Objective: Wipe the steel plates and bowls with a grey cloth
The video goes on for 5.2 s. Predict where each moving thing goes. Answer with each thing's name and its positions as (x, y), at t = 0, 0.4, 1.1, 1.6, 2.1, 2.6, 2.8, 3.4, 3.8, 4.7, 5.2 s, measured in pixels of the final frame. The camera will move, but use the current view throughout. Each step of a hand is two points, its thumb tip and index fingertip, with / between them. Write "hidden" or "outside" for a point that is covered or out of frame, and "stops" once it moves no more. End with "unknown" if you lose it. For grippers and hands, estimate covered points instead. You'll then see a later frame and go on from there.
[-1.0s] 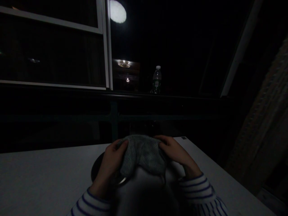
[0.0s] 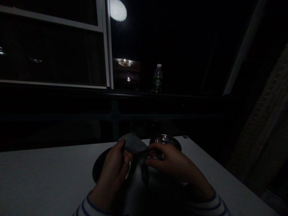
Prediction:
grey cloth: (137, 148) (142, 156) (151, 157) (146, 165) (139, 155) (135, 153) (137, 157) (134, 149) (132, 152) (139, 151) (136, 147)
left hand: (128, 135)/(133, 141) (132, 138)/(132, 135) (147, 153)/(147, 158) (141, 149)/(143, 154) (117, 139)/(115, 139) (113, 140)/(110, 140) (113, 140)/(111, 140) (114, 139)/(111, 135) (112, 139)/(109, 135) (119, 140)/(119, 142) (133, 143)/(131, 139)
right hand: (146, 161)/(145, 155) (149, 144)/(148, 150) (152, 140)/(154, 149) (154, 141)/(151, 144) (166, 133)/(168, 132) (165, 136)/(166, 134) (162, 138)/(164, 136) (161, 140)/(159, 132) (160, 140)/(158, 130) (158, 135)/(156, 136) (141, 153)/(129, 143)

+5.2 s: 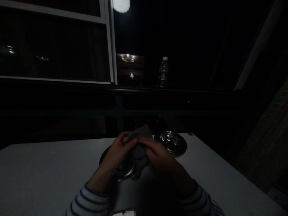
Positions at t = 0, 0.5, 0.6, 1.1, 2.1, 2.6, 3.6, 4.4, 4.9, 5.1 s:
grey cloth: (140, 143) (142, 143) (143, 142) (143, 146) (148, 141) (161, 158) (157, 169) (146, 150) (127, 146) (124, 147)
round steel plate: (120, 163) (120, 163) (120, 163) (120, 163) (120, 163) (120, 163) (120, 158) (121, 154) (114, 142) (113, 142)
left hand: (138, 138)/(135, 134) (132, 137)/(130, 128) (135, 143)/(133, 129) (133, 139)/(133, 135) (142, 141)/(141, 140) (132, 159)/(132, 157) (125, 168)/(130, 164) (117, 142)/(123, 142) (114, 135)/(122, 134) (114, 136)/(122, 134)
right hand: (146, 148)/(134, 139) (150, 141)/(147, 133) (152, 139)/(149, 131) (161, 141)/(153, 133) (162, 131)/(157, 126) (167, 144)/(166, 142) (162, 152)/(159, 156) (147, 146)/(147, 142) (126, 157)/(127, 138) (128, 155)/(125, 143)

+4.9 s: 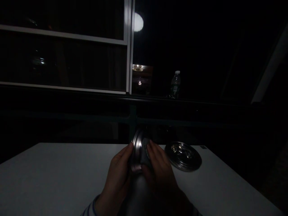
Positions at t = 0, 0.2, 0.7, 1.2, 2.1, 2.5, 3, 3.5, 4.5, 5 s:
grey cloth: (145, 155) (143, 155) (140, 158) (137, 163) (134, 166) (140, 163) (144, 159) (143, 159) (145, 158) (143, 159)
left hand: (135, 143)/(140, 142) (135, 144)/(140, 142) (135, 146)/(140, 145) (133, 144)/(139, 144) (132, 144)/(139, 144) (138, 148)/(142, 146) stops
right hand: (144, 165)/(145, 146) (146, 164)/(143, 151) (138, 169)/(138, 156) (140, 173)/(139, 158) (137, 175)/(133, 164) (141, 167)/(140, 153) (142, 168)/(139, 161) (140, 166)/(138, 158) (140, 166)/(139, 158) (139, 167)/(136, 157)

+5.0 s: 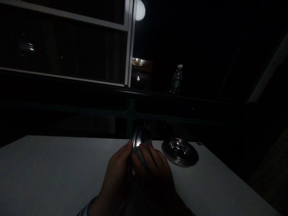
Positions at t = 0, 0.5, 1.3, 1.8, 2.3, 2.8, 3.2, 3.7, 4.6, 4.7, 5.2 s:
grey cloth: (141, 155) (138, 156) (142, 157) (147, 152) (149, 150) (147, 151) (150, 151) (150, 149) (145, 153) (137, 160) (133, 163)
round steel plate: (141, 147) (139, 146) (140, 147) (141, 150) (143, 155) (142, 156) (142, 154) (143, 154) (142, 149) (141, 147) (136, 146)
left hand: (136, 143)/(141, 142) (135, 142)/(139, 141) (136, 143)/(141, 143) (141, 146)/(145, 146) (145, 149)/(148, 148) (143, 148)/(147, 147) (141, 148)/(145, 147) (141, 148)/(146, 149) (136, 144)/(139, 149) (132, 142)/(135, 147) (129, 141)/(133, 144)
right hand: (136, 163)/(134, 152) (135, 165)/(133, 155) (139, 162)/(135, 152) (145, 158)/(142, 148) (150, 155)/(145, 144) (149, 156)/(144, 146) (149, 157)/(144, 145) (150, 157)/(146, 145) (141, 163)/(138, 151) (136, 170)/(132, 159) (133, 174)/(129, 165)

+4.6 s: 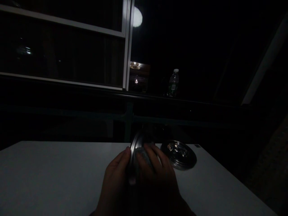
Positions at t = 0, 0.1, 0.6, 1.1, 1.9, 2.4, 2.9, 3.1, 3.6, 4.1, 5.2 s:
grey cloth: (143, 157) (135, 164) (131, 167) (143, 162) (140, 162) (153, 155) (148, 154) (145, 159) (142, 157) (149, 159) (145, 160)
round steel plate: (140, 153) (138, 151) (134, 150) (136, 151) (136, 151) (143, 158) (143, 160) (144, 152) (140, 160) (144, 162) (142, 163)
left hand: (134, 148)/(137, 153) (130, 147)/(133, 151) (126, 145)/(131, 148) (129, 147)/(135, 150) (132, 149)/(137, 150) (139, 155)/(145, 160) (142, 157)/(147, 158) (138, 153)/(142, 155) (139, 155)/(143, 156) (141, 157)/(144, 157) (141, 157)/(143, 157)
right hand: (138, 168)/(136, 155) (134, 175)/(130, 164) (131, 179)/(126, 170) (141, 169)/(138, 157) (139, 172)/(137, 162) (148, 164)/(146, 151) (149, 162)/(146, 147) (142, 169)/(140, 154) (147, 164)/(142, 150) (151, 160)/(146, 146) (150, 161)/(144, 151)

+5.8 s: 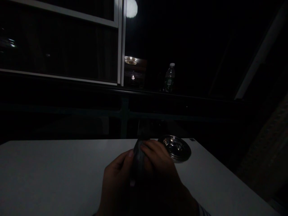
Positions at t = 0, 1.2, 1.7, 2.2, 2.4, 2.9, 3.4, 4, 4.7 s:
grey cloth: (140, 157) (136, 157) (145, 156) (133, 161) (133, 159) (132, 155) (135, 150) (139, 156) (136, 158)
round steel plate: (136, 157) (138, 150) (140, 160) (138, 149) (137, 148) (130, 148) (134, 145) (135, 156) (134, 149)
left hand: (135, 152)/(138, 152) (134, 151)/(137, 152) (139, 155)/(142, 155) (133, 149)/(135, 153) (130, 147)/(133, 150) (125, 142)/(129, 147) (130, 147)/(136, 150) (136, 151)/(142, 161) (129, 145)/(136, 148)
right hand: (147, 156)/(140, 147) (142, 160)/(137, 150) (149, 153)/(143, 143) (134, 164)/(130, 154) (129, 170)/(125, 159) (125, 181)/(119, 168) (133, 172)/(128, 159) (145, 160)/(139, 147) (133, 170)/(130, 158)

